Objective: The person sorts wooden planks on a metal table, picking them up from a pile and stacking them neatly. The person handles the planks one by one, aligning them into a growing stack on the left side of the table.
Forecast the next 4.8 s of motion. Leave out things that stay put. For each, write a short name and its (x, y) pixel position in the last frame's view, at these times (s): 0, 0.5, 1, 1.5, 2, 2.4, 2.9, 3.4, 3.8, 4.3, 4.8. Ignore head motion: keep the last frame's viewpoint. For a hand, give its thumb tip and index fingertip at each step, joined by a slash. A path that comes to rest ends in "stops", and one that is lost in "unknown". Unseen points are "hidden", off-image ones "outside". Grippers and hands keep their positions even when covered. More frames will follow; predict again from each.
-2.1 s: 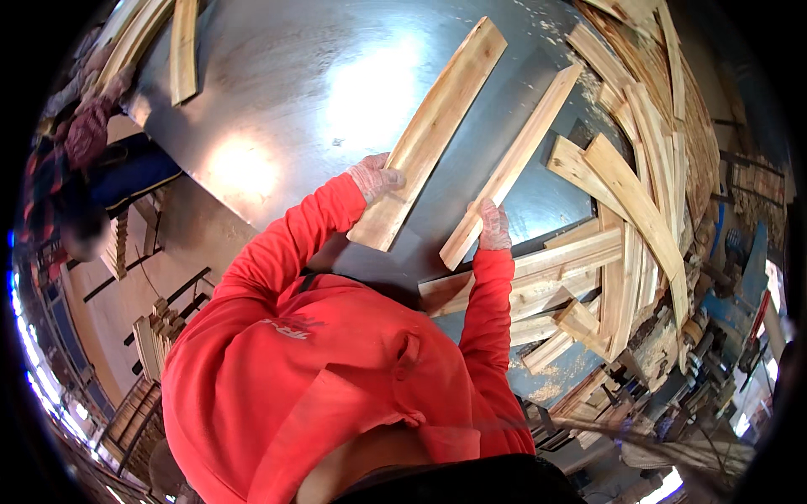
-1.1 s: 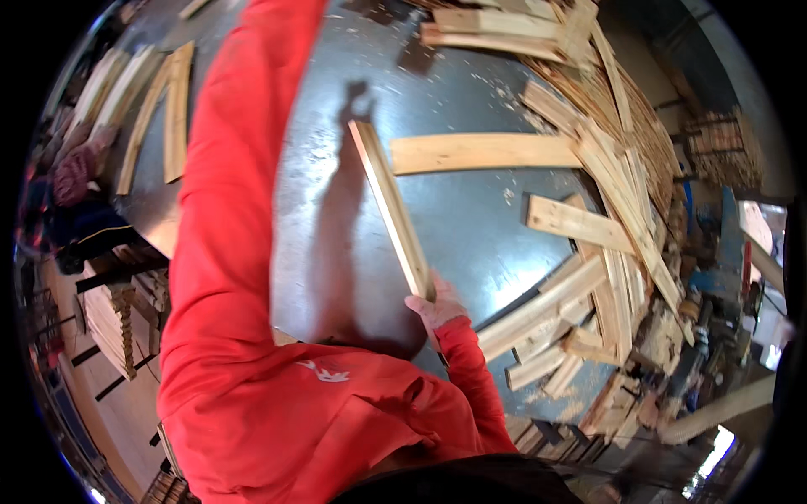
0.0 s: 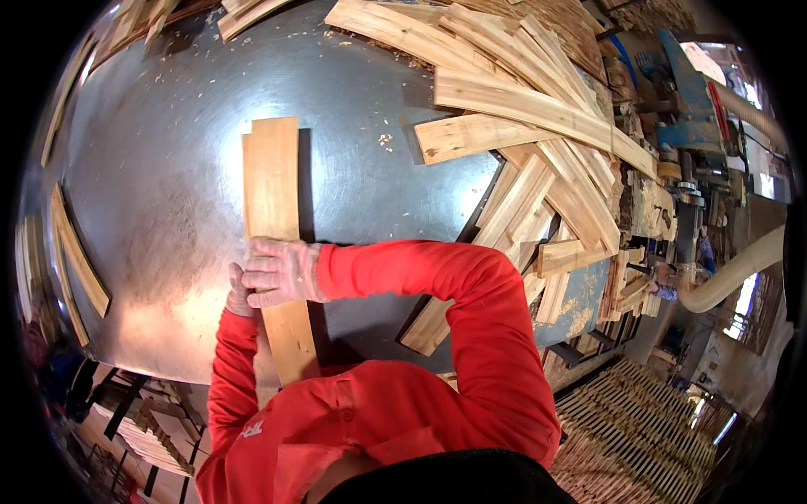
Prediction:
pale wooden plank: (257, 252) (270, 238) (282, 230) (265, 248) (225, 269) (209, 260) (199, 267) (202, 266) (192, 266) (198, 270) (152, 286)
tan wooden plank: (280, 246) (306, 245) (323, 204) (281, 245) (225, 283) (214, 272) (212, 272) (215, 274) (212, 273) hidden hidden
knotty wooden plank: (530, 103) (450, 109) (318, 230) (292, 256) (236, 283) (224, 280) (219, 275) (222, 274) (216, 273) hidden hidden
pale wooden plank: (422, 38) (422, 38) (429, 43) (404, 130) (321, 208) (236, 275) (231, 276) (230, 270) (223, 274) hidden hidden
pale wooden plank: hidden hidden hidden (591, 136) (591, 136) (591, 136) (360, 148) (244, 277) (240, 279) hidden hidden
knotty wooden plank: hidden hidden hidden hidden hidden (598, 151) (598, 151) (430, 116) (350, 190) (217, 273) (186, 290)
wide pale wooden plank: hidden hidden hidden hidden hidden hidden hidden (605, 142) (605, 142) (605, 142) (523, 159)
left hand: (243, 264)/(264, 259) (279, 271)/(277, 255) (309, 233)/(296, 217) (274, 228)/(262, 220) (249, 285)/(206, 270) (249, 276)/(196, 263) (232, 284)/(190, 268) (244, 276)/(186, 267) (230, 295)/(179, 273) (245, 308)/(189, 287) (185, 332)/(148, 310)
right hand: (281, 292)/(254, 298) (441, 144)/(464, 98) (465, 86)/(500, 53) (421, 141)/(411, 137) (344, 224)/(341, 199) (298, 266)/(284, 226) (366, 174)/(379, 171) (450, 138)/(439, 87) (363, 169)/(353, 173) (237, 206)/(219, 193) (467, 160)/(509, 180)

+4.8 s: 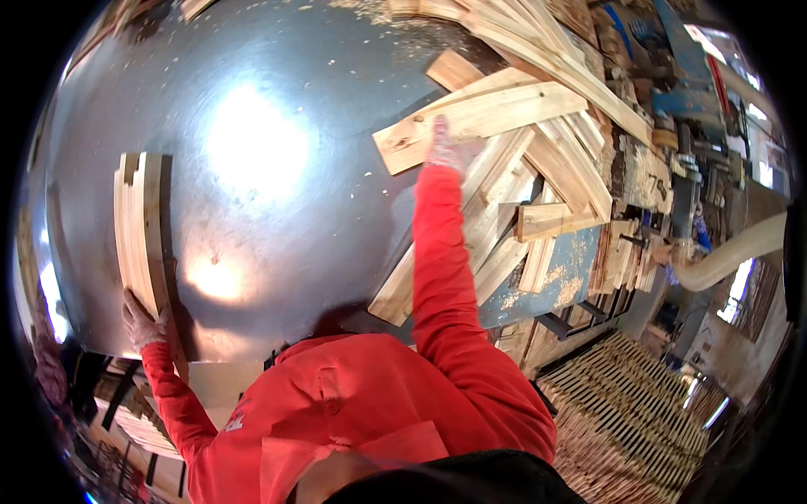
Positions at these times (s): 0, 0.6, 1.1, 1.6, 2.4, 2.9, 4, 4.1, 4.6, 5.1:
pale wooden plank: (129, 265) (123, 258) (123, 258) (123, 258) (123, 258) (123, 258) (123, 258) (123, 258) (128, 265) (98, 272)
knotty wooden plank: (156, 265) (151, 283) (151, 283) (151, 283) (151, 283) (151, 283) (151, 283) (151, 283) hidden hidden
wide pale wooden plank: (498, 113) (452, 195) (487, 216) (306, 179) (301, 193) (167, 250) (233, 256) (228, 259) hidden hidden
knotty wooden plank: (567, 73) (567, 73) (445, 62) (186, 298) (186, 298) (186, 298) (177, 261) (172, 254) hidden hidden
wide knotty wooden plank: (448, 116) (448, 116) (448, 116) (448, 116) (368, 265) (396, 212) (254, 240) (248, 241) hidden hidden
pale wooden plank: hidden (473, 54) (473, 54) (473, 54) (279, 178) (193, 136) hidden hidden hidden hidden
stack of wooden planks: hidden hidden hidden hidden hidden hidden hidden hidden (163, 255) (127, 270)
left hand: (160, 308)/(124, 288) (331, 97)/(336, 40) (401, 65)/(408, 50) (316, 197)/(317, 187) (304, 192)/(309, 189) (203, 229)/(184, 212) (210, 303)/(174, 282) (202, 300)/(172, 276) (135, 294)/(126, 287) (132, 314)/(104, 307)
right hand: (438, 117)/(488, 139) (393, 243)/(420, 239) (459, 287)/(468, 273) (333, 213)/(355, 166) (351, 272)/(365, 221) (386, 262)/(407, 206) (259, 244)/(302, 179) (249, 244)/(292, 181) (161, 305)/(183, 250) (168, 308)/(153, 261)

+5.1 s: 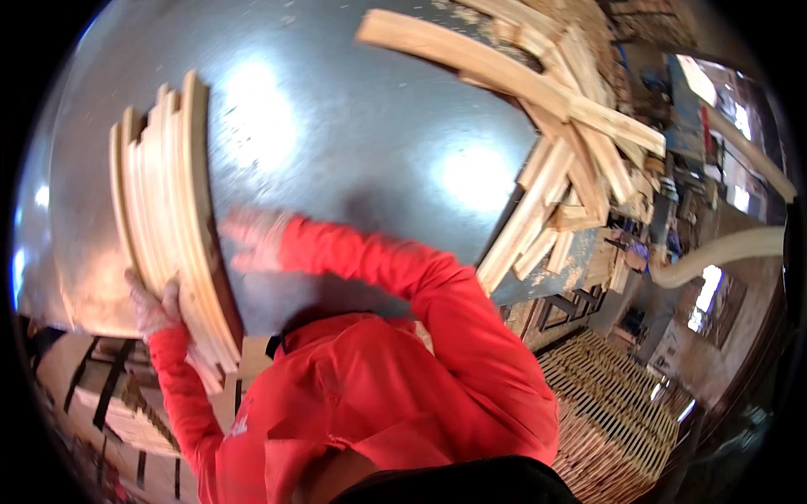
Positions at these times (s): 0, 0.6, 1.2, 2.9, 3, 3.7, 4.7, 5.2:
stack of wooden planks: (166, 227) (166, 244) stops
tan wooden plank: (467, 57) (401, 141) (399, 170) (379, 166) (383, 170) (213, 200) hidden hidden
pale wooden plank: (612, 120) (612, 120) (530, 104) (547, 226) (553, 236) (248, 199) hidden hidden
wide tan wooden plank: hidden hidden hidden hidden hidden (534, 114) (458, 176) (364, 197)
left hand: (168, 282)/(127, 272) (408, 177)/(418, 174) (416, 259)/(409, 244) (385, 217)/(377, 201) (389, 218)/(381, 202) (244, 275)/(205, 265) (497, 215)/(466, 177) (425, 213)/(374, 185)
right hand: (245, 270)/(225, 214) (449, 119)/(458, 88) (524, 132)/(535, 112) (487, 218)/(507, 203) (487, 217)/(500, 197) (552, 164)/(569, 138) (557, 138)/(586, 117) (547, 130)/(568, 100)

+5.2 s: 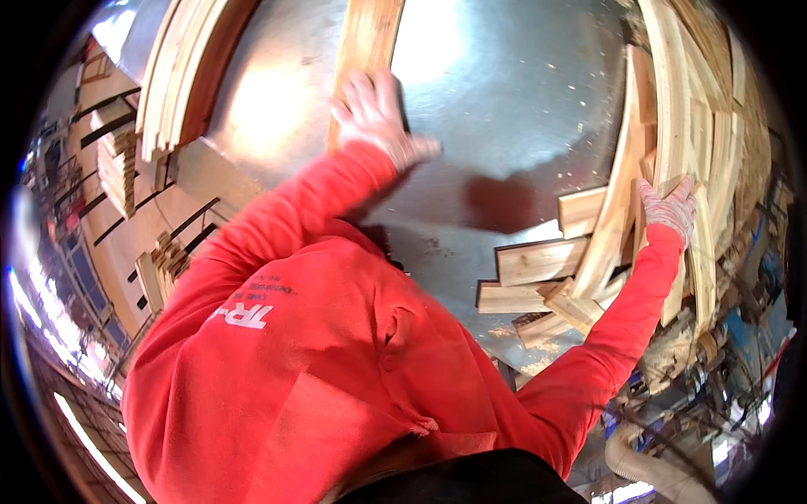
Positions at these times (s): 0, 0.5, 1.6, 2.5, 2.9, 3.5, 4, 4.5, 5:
wide tan wooden plank: (363, 69) (278, 44) hidden hidden hidden hidden hidden hidden hidden
pale wooden plank: (672, 126) (550, 147) (504, 160) (606, 153) (606, 153) hidden hidden hidden hidden
bunch of wooden planks: hidden hidden hidden (660, 225) (658, 222) (487, 104) (467, 111) (482, 123) (398, 113)
left hand: (424, 138)/(383, 65) (253, 100)/(327, 82) unknown
right hand: (644, 183)/(689, 176) (512, 178)/(514, 167) (456, 162)/(474, 169) (632, 271)/(619, 253) (640, 246)/(636, 228) (513, 141)/(569, 123) (550, 178)/(560, 166) (521, 167)/(573, 160) (374, 122)/(449, 85)

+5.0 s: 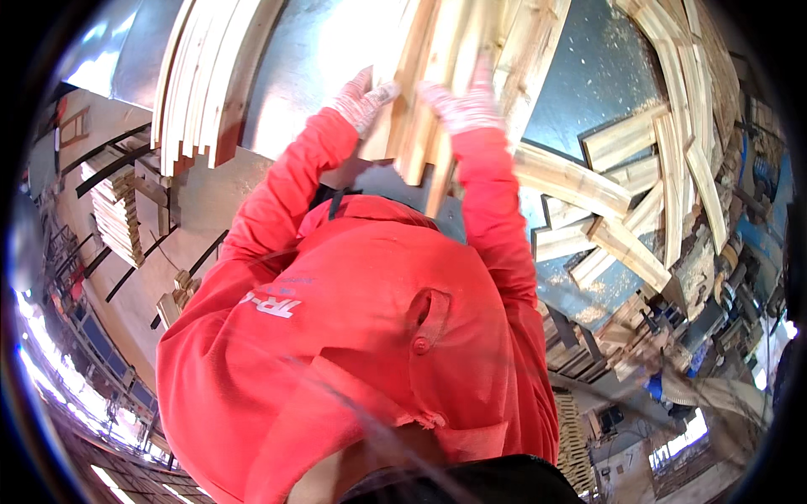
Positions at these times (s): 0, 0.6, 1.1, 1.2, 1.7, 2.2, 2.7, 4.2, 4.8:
stack of wooden planks: (208, 69) (208, 69) (208, 69) (208, 69) (208, 69) (208, 69) (208, 69) (222, 38) (183, 20)
bunch of wooden planks: (435, 88) (410, 71) (408, 45) (398, 44) (383, 36) (368, 44) (383, 49) (305, 38) hidden
pair of wide wooden planks: (530, 63) (530, 63) (530, 63) (530, 63) (512, 69) (495, 75) (418, 66) hidden hidden
left hand: (396, 91)/(374, 66) (365, 82)/(333, 59) (357, 90)/(339, 63) (361, 109)/(328, 67) (360, 125)/(313, 74) (330, 116)/(297, 68) (352, 119)/(300, 67) (167, 78)/(164, 89) (116, 55)/(105, 56)
right hand: (427, 91)/(483, 57) (408, 103)/(449, 57) (433, 65)/(445, 50) (419, 43)/(448, 42) (493, 105)/(554, 94) (504, 120)/(460, 75) (383, 100)/(403, 77) (261, 104)/(318, 53) (265, 22)/outside

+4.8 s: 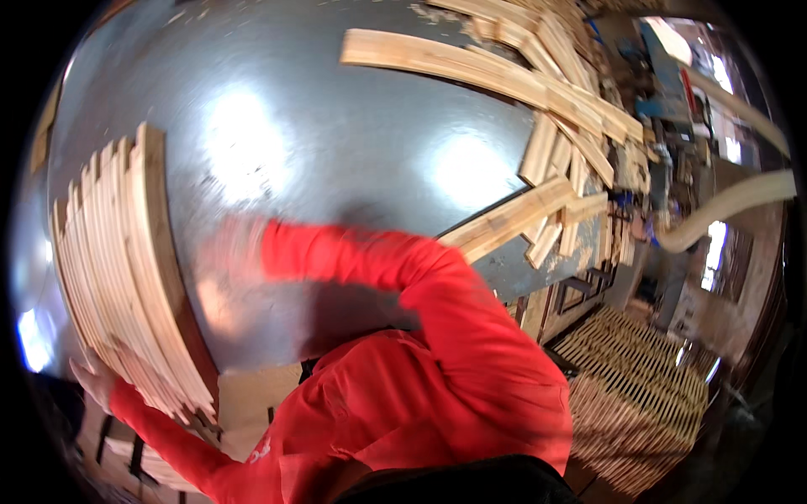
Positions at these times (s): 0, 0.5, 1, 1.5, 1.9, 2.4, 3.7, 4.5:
stack of wooden planks: (126, 277) (144, 293) stops
tan wooden plank: (454, 63) (442, 139) (450, 168) (442, 144) (441, 163) (398, 212) (338, 213) (325, 237)
reddish wooden plank: hidden (534, 99) (530, 102) (467, 144) (464, 160) (418, 205) (350, 203) (337, 232)
wide tan wooden plank: hidden (586, 114) (586, 114) (574, 101) (536, 130) (507, 163) (349, 190) (338, 222)
pale wooden plank: hidden hidden hidden hidden (590, 109) (590, 109) (382, 53) (461, 162)
left hand: (90, 351)/(76, 355) (430, 184)/(435, 183) (441, 175)/(440, 173) (448, 160)/(426, 154) (435, 166)/(424, 165) (386, 202)/(367, 201) (341, 207)/(329, 206) (335, 229)/(268, 221)
right hand: (239, 251)/(215, 229) (431, 122)/(425, 101) (528, 103)/(527, 82) (564, 115)/(577, 76) (511, 129)/(517, 107) (465, 189)/(483, 147) (463, 79)/(457, 35) (401, 245)/(382, 207)

